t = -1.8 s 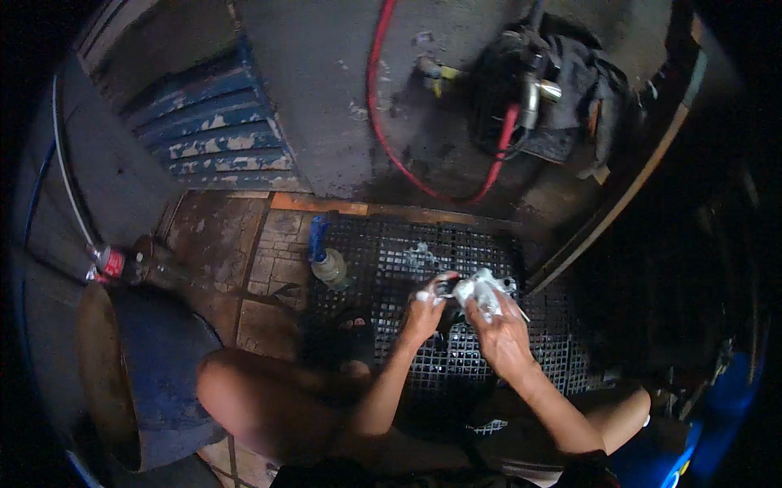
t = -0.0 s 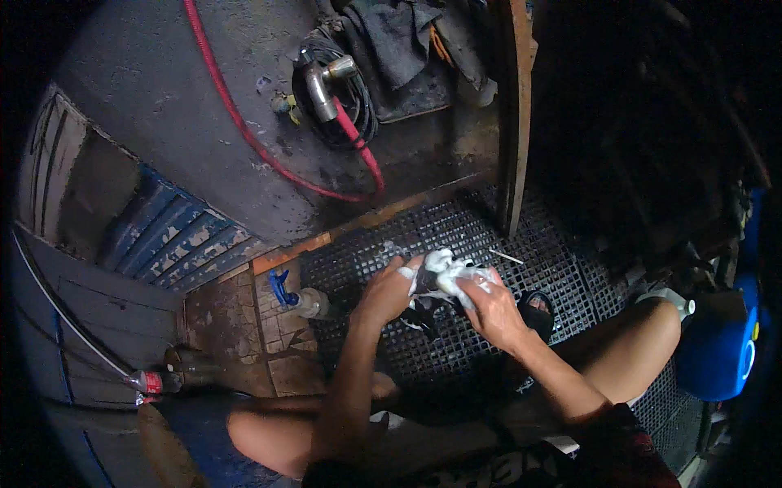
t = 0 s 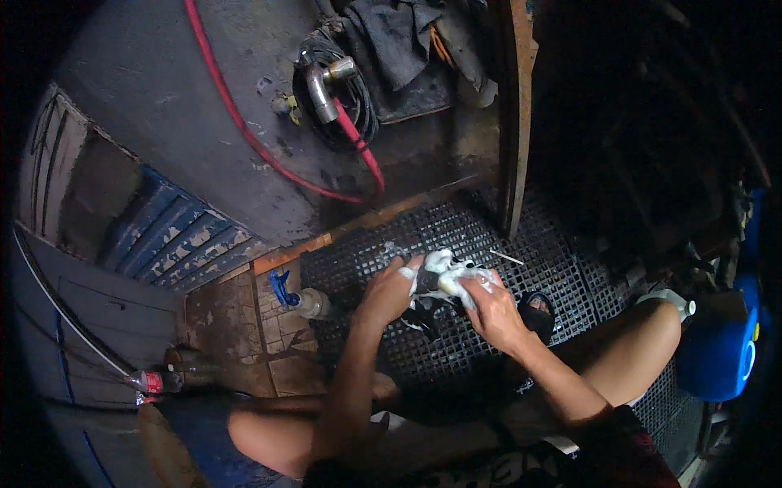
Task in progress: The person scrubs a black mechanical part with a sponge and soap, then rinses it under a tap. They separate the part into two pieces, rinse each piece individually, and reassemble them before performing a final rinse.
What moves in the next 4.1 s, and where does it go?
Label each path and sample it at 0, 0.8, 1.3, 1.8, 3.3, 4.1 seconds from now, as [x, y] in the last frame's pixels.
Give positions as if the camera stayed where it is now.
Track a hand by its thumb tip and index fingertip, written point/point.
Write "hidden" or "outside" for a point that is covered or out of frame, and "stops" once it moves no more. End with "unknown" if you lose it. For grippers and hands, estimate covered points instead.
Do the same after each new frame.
black mechanical part: [426, 294] [420, 304] [398, 312] [388, 315] [384, 317] [382, 292]
yellow soapy sponge: [457, 282] [455, 265] [427, 282] [428, 300] [386, 279] [395, 318]
left hand: [411, 290]/[423, 257] [395, 316]/[399, 280] [371, 337]/[366, 313] [360, 343]/[352, 320] [373, 345]/[354, 315] [370, 329]/[349, 304]
right hand: [468, 304]/[459, 280] [460, 279]/[454, 257] [431, 309]/[424, 287] [423, 318]/[414, 304] [399, 292]/[388, 279] [405, 333]/[401, 317]

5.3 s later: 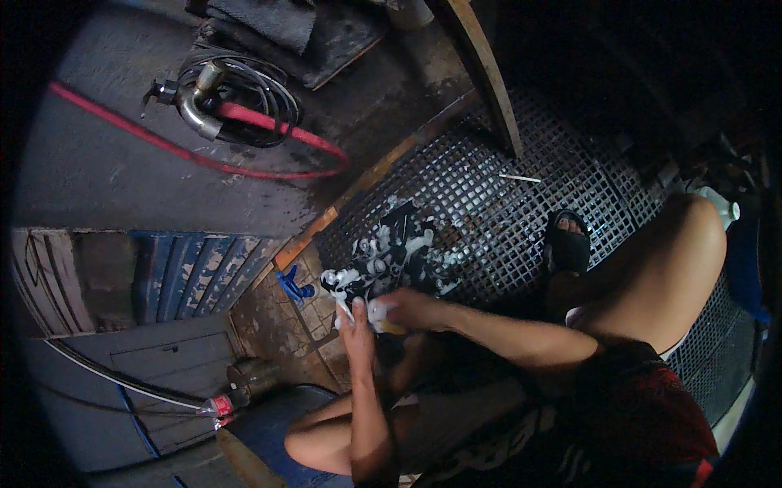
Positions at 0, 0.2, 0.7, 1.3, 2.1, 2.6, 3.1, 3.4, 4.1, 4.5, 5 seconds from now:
black mechanical part: [381, 262] [383, 258] [379, 255] [382, 260] [380, 264] [388, 285] [409, 297] [418, 300] [421, 304] [421, 307] [425, 313]
yellow soapy sponge: [385, 314] [376, 301] [386, 272] [384, 303] [388, 304] [435, 236] [441, 205] [403, 219] [424, 239] [421, 236] [409, 237]
left hand: [355, 300]/[351, 290] [356, 297]/[354, 286] [356, 297]/[351, 288] [354, 297]/[350, 288] [367, 295]/[352, 283] [384, 314]/[355, 296] [415, 341]/[380, 326] [431, 342]/[394, 325] [443, 342]/[397, 318] [442, 349]/[397, 327] [436, 363]/[402, 347]
right hand: [385, 319]/[372, 313] [378, 295]/[369, 283] [382, 277]/[378, 257] [405, 331]/[391, 315] [403, 328]/[393, 317] [445, 234]/[435, 217] [444, 207]/[441, 190] [420, 226]/[407, 209] [449, 247]/[433, 241] [439, 254]/[430, 230] [428, 256]/[409, 246]

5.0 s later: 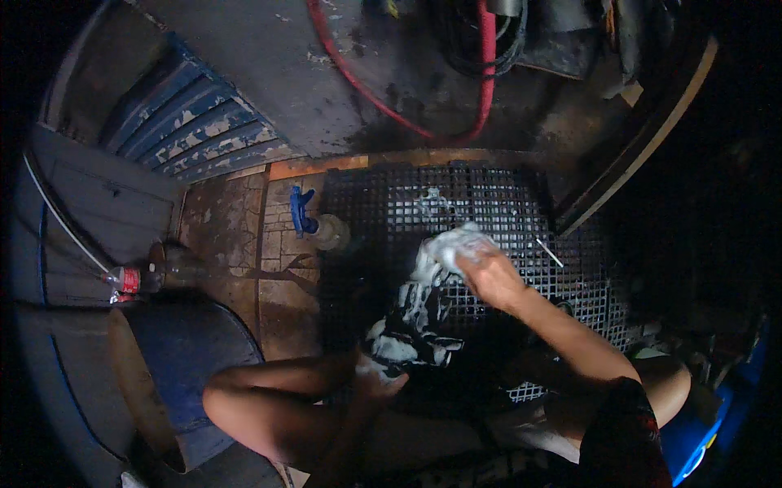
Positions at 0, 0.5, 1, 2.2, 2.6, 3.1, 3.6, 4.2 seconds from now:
black mechanical part: [415, 322] [398, 319] [374, 306] [404, 307] [408, 308] [418, 307] [484, 301] [479, 298]
yellow soapy sponge: [459, 249] [429, 245] [430, 240] [455, 264] [457, 268] [445, 274] [499, 252] [516, 252]
left hand: [396, 372]/[378, 343] [384, 360]/[356, 330] [351, 369]/[314, 344] [394, 367]/[357, 348] [403, 367]/[379, 350] [417, 360]/[373, 325] [458, 326]/[455, 281] [496, 337]/[489, 333]
right hand: [464, 277]/[455, 258] [442, 257]/[437, 251] [437, 249]/[433, 246] [460, 261]/[451, 253] [452, 285]/[452, 276] [447, 300]/[446, 288] [509, 262]/[495, 249] [522, 266]/[515, 248]

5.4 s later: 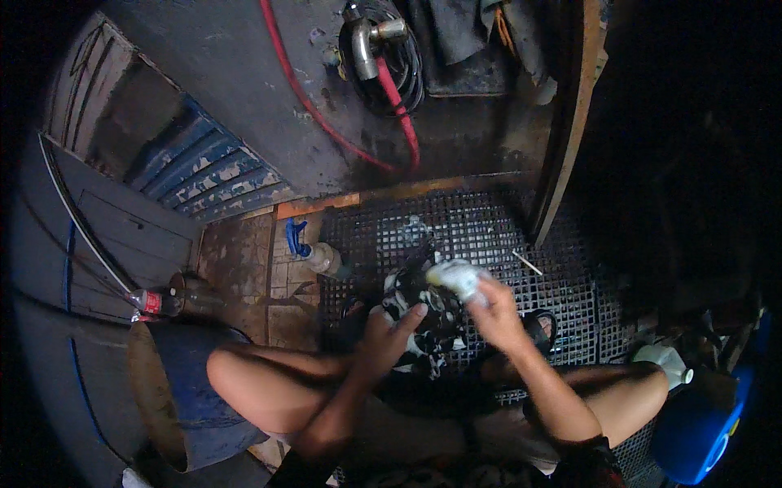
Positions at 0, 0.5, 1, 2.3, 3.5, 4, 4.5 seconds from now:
black mechanical part: [418, 311] [397, 328] [388, 326] [385, 316] [380, 318] [393, 326] [391, 330]
yellow soapy sponge: [455, 278] [414, 305] [396, 309] [432, 316] [399, 308] [408, 307] [402, 305]
left hand: [419, 309]/[417, 301] [391, 319]/[397, 311] [366, 299]/[372, 309] [360, 305]/[354, 302] [364, 315]/[354, 306] [374, 322]/[365, 312] [378, 331]/[368, 321]
right hand: [467, 299]/[459, 283] [423, 323]/[416, 307] [401, 341]/[402, 333] [430, 334]/[430, 326] [409, 328]/[406, 311] [411, 321]/[404, 306] [400, 320]/[393, 306]

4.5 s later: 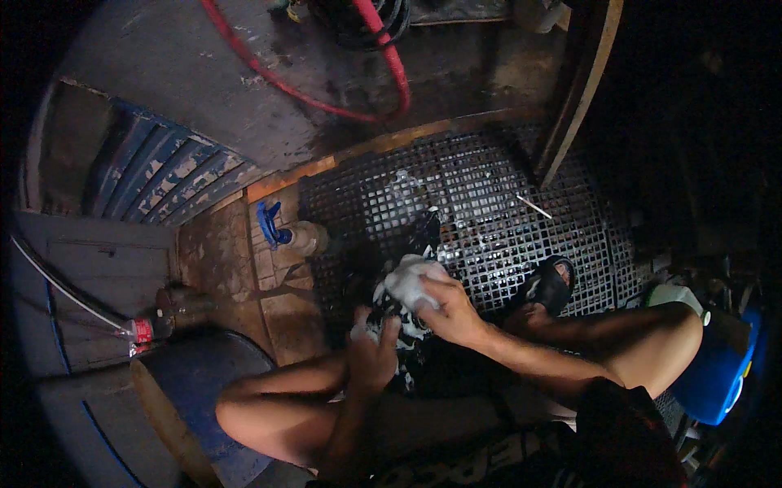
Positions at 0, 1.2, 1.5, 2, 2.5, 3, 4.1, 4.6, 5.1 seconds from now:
black mechanical part: [406, 314] [396, 304] [398, 303] [393, 301] [397, 296] [397, 303] [406, 273] stops
yellow soapy sponge: [414, 283] [434, 244] [436, 213] [425, 243] [405, 258] [392, 258] [435, 303] [454, 283] [447, 264]
left hand: [391, 318]/[376, 307] [346, 349]/[341, 327] [358, 321]/[356, 319] [350, 307]/[352, 303] [359, 294]/[359, 294] [358, 257]/[376, 257] [379, 247]/[368, 255] [378, 246]/[369, 252] [378, 248]/[374, 253]
right hand: [416, 302]/[404, 287] [442, 255]/[439, 244] [444, 225]/[446, 216] [425, 261]/[424, 244] [414, 267]/[408, 249] [399, 285]/[390, 267] [440, 320]/[440, 304] [460, 292]/[458, 281] [451, 274]/[451, 262]

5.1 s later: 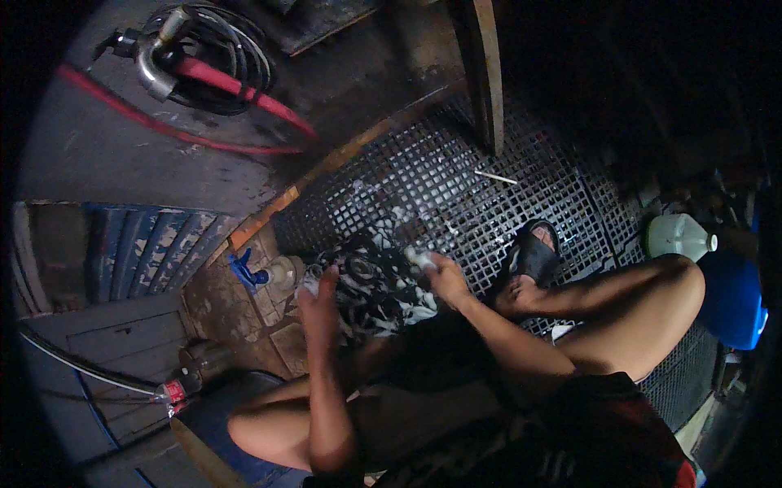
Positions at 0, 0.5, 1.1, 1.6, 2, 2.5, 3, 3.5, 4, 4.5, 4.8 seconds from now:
black mechanical part: [370, 283] [369, 286] [358, 272] [345, 218] [359, 202] [357, 209] [356, 205] [353, 204] [358, 216] [369, 213] [373, 215]
yellow soapy sponge: [420, 259] [406, 275] [497, 170] [509, 212] stops
black tap handle: [111, 41] [111, 41] [111, 41] [125, 24] [135, 14] [138, 17] [148, 13] [159, 29] stops
left hand: [330, 269]/[333, 272] [340, 263]/[336, 268] [356, 242]/[339, 244] [363, 165]/[326, 162] [385, 145]/[350, 145] [389, 145]/[355, 149] [382, 145]/[352, 151] [371, 166]/[356, 148] [374, 181]/[371, 141] [390, 177]/[377, 152] [398, 181]/[390, 158]
right hand: [424, 269]/[423, 256] [416, 286]/[415, 271] [492, 173]/[498, 157] unknown

